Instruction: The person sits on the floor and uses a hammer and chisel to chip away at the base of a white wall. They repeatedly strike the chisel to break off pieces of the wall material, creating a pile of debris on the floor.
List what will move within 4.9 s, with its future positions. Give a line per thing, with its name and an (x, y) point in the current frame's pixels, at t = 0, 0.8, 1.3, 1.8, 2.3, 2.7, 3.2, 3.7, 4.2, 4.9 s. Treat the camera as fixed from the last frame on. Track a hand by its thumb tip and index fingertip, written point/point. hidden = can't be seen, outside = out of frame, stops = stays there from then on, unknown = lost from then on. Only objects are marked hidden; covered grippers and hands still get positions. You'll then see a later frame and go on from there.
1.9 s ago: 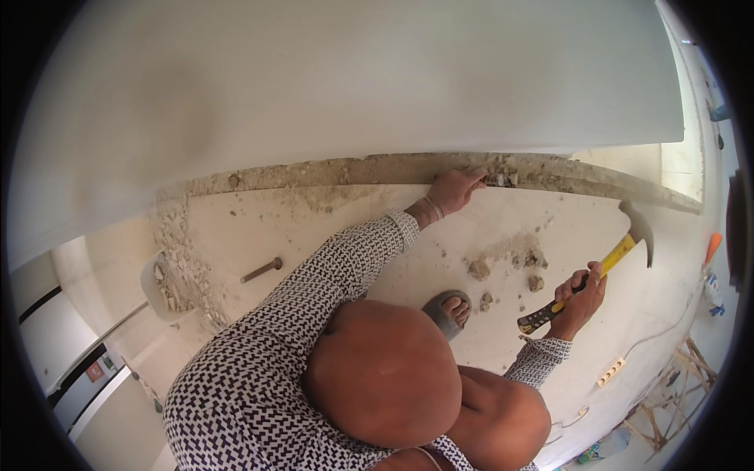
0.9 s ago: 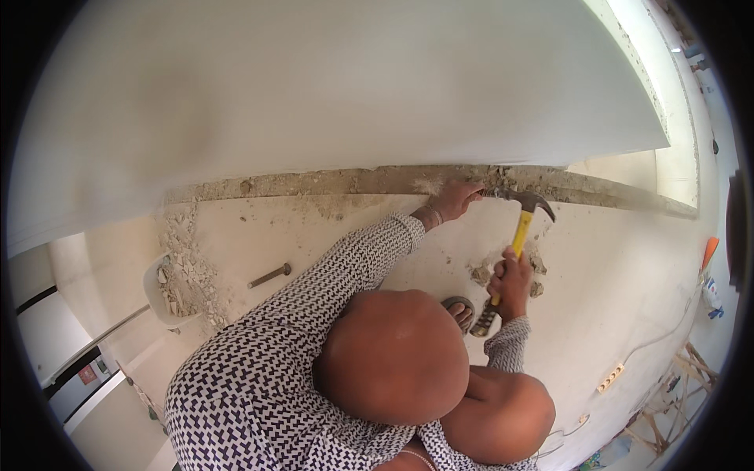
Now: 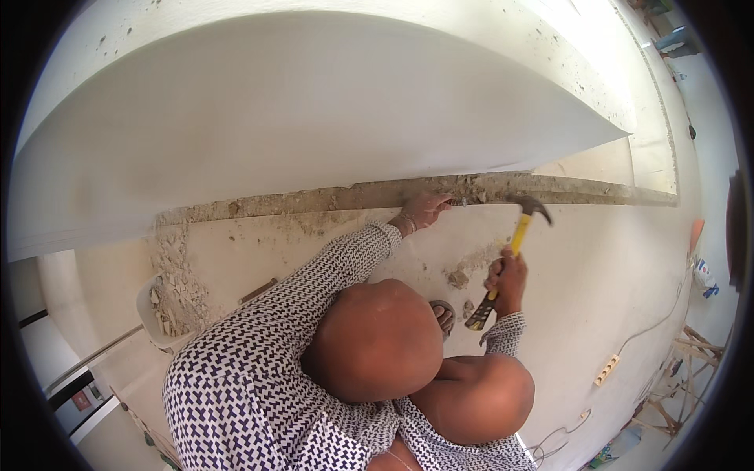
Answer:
yellow-handled claw hammer: (512, 251) (497, 247) (491, 243) (491, 247) (474, 238) (456, 242) (578, 287) (534, 279) (531, 260) (466, 240)
ribbed steel chisel: (449, 201) (428, 189) (430, 185) (443, 197) (434, 193) (423, 189) (401, 174) (455, 211) (425, 191) (430, 194)
left hand: (442, 203)/(447, 193) (438, 195)/(433, 182) (438, 193)/(433, 177) (451, 202)/(444, 190) (446, 199)/(440, 187) (436, 193)/(429, 181) (406, 171)/(407, 163) (473, 232)/(481, 221) (444, 198)/(446, 187) (441, 201)/(443, 193)
right hand: (509, 246)/(505, 253) (495, 248)/(486, 251) (488, 242)/(480, 249) (505, 241)/(501, 247) (480, 236)/(475, 242) (473, 234)/(468, 242) (581, 275)/(569, 279) (531, 278)/(524, 288) (532, 264)/(521, 269) (516, 238)/(509, 244)

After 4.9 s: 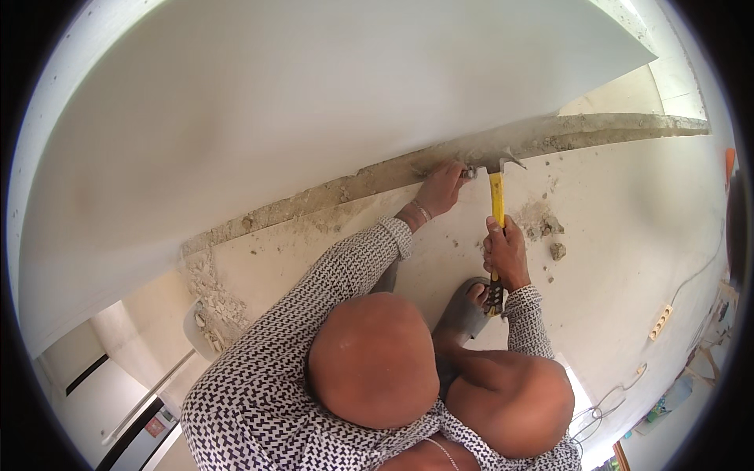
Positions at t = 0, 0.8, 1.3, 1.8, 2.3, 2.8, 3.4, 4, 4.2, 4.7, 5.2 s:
yellow-handled claw hammer: (498, 221) (569, 219) (518, 224) (495, 225) (481, 204) (502, 181) (530, 185) (474, 222) (573, 213) (593, 214) (534, 273)
ribbed steel chisel: (454, 173) (455, 168) (462, 168) (452, 168) (425, 156) (423, 154) (416, 155) (428, 167) (431, 171) (426, 170) (390, 229)
left hand: (466, 179)/(467, 170) (473, 174)/(464, 168) (472, 173)/(462, 168) (468, 173)/(460, 164) (439, 165)/(431, 153) (433, 160)/(419, 149) (429, 160)/(417, 150) (440, 174)/(431, 169) (442, 176)/(432, 169) (434, 173)/(426, 165) (406, 237)/(403, 225)
right hand: (548, 212)/(542, 219) (555, 214)/(547, 223) (521, 218)/(518, 226) (494, 218)/(494, 230) (489, 209)/(489, 210) (499, 198)/(499, 198) (523, 204)/(521, 204) (477, 216)/(474, 225) (550, 204)/(536, 210) (588, 204)/(576, 214) (533, 280)/(538, 282)

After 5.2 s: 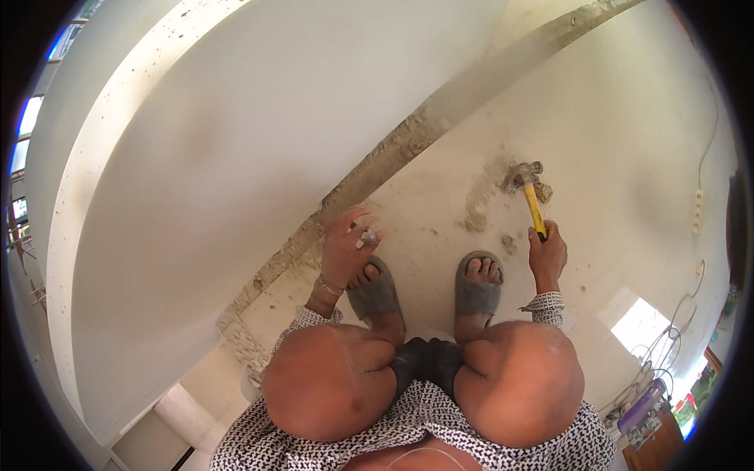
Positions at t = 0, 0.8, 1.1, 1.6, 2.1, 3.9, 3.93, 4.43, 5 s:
ribbed steel chisel: (363, 234) hidden hidden hidden hidden (446, 254) stops
left hand: (381, 235)/(374, 226) (455, 265)/(468, 254) (461, 275)/(470, 262) (457, 279)/(469, 265) (455, 280)/(464, 268) (327, 253)/(319, 235) (334, 246)/(325, 227) (327, 242)/(320, 235) (340, 224)/(354, 202)
right hand: (537, 224)/(545, 224) (489, 216)/(472, 216) (511, 232)/(482, 232) (499, 250)/(481, 247) (495, 235)/(478, 240) (466, 262)/(467, 251) (463, 261)/(465, 251) (467, 267)/(471, 256) (462, 266)/(465, 255)

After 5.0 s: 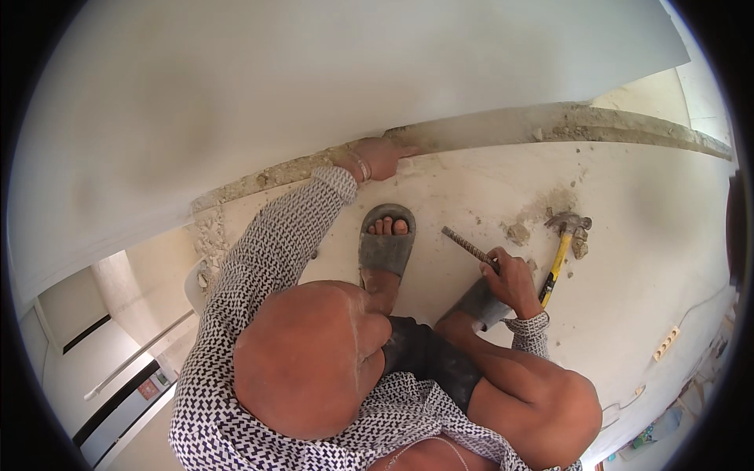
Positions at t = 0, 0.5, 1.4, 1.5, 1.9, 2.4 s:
ribbed steel chisel: (474, 251) (480, 256) (487, 251) (486, 250) (487, 251) (492, 242)
left hand: (388, 163)/(412, 149) (363, 167)/(373, 163) (322, 198)/(312, 175) (321, 197)/(310, 173) (350, 205)/(342, 179) (363, 216)/(363, 188)
right hand: (485, 268)/(492, 259) (489, 275)/(496, 264) (504, 266)/(508, 261) (504, 266)/(508, 261) (504, 265)/(508, 260) (508, 260)/(515, 250)

